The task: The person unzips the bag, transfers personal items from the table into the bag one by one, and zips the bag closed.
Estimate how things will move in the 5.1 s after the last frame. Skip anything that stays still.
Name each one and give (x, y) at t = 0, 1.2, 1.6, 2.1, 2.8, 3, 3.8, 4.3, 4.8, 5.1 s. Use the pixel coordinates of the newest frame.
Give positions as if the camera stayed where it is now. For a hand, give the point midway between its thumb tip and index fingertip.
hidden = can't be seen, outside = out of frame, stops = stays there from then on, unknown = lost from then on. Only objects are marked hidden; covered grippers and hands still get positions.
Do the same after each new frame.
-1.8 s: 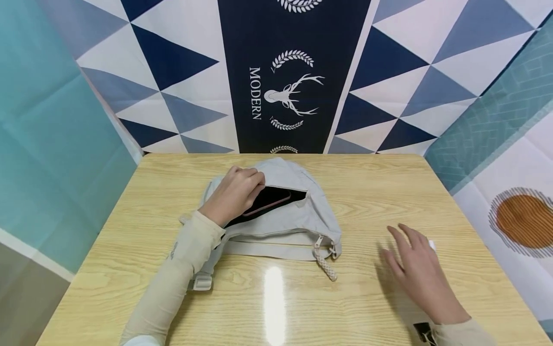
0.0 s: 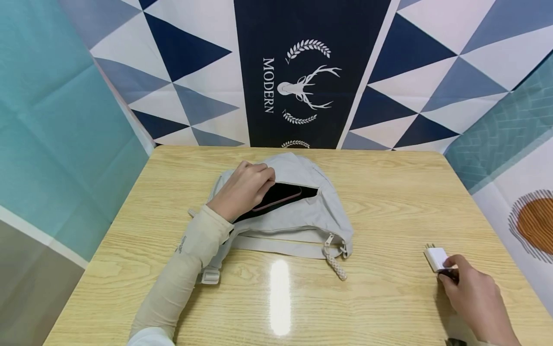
white charger with black cable: (440, 263) (385, 229) (342, 221) (305, 207) (276, 194) hidden hidden hidden hidden hidden
left hand: (281, 184) (281, 182) (283, 182) (283, 183) (284, 185) (285, 185) (284, 186) (286, 188) (269, 187) (235, 202)
right hand: (452, 271) (399, 241) (359, 232) (322, 218) (289, 205) (283, 203) (292, 220) (294, 219) (273, 242) (254, 240)

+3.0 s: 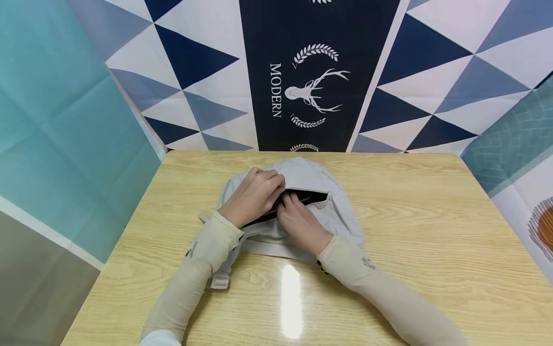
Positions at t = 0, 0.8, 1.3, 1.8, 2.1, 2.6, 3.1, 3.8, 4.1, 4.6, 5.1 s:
left hand: (292, 190) (291, 190) (293, 193) (276, 192) (242, 207) (233, 228) (237, 243) (236, 246) stops
right hand: (291, 208) (300, 225) (302, 224) (281, 247) (261, 245) (233, 236) (238, 238) (261, 227) (273, 225) (300, 215) (328, 201)

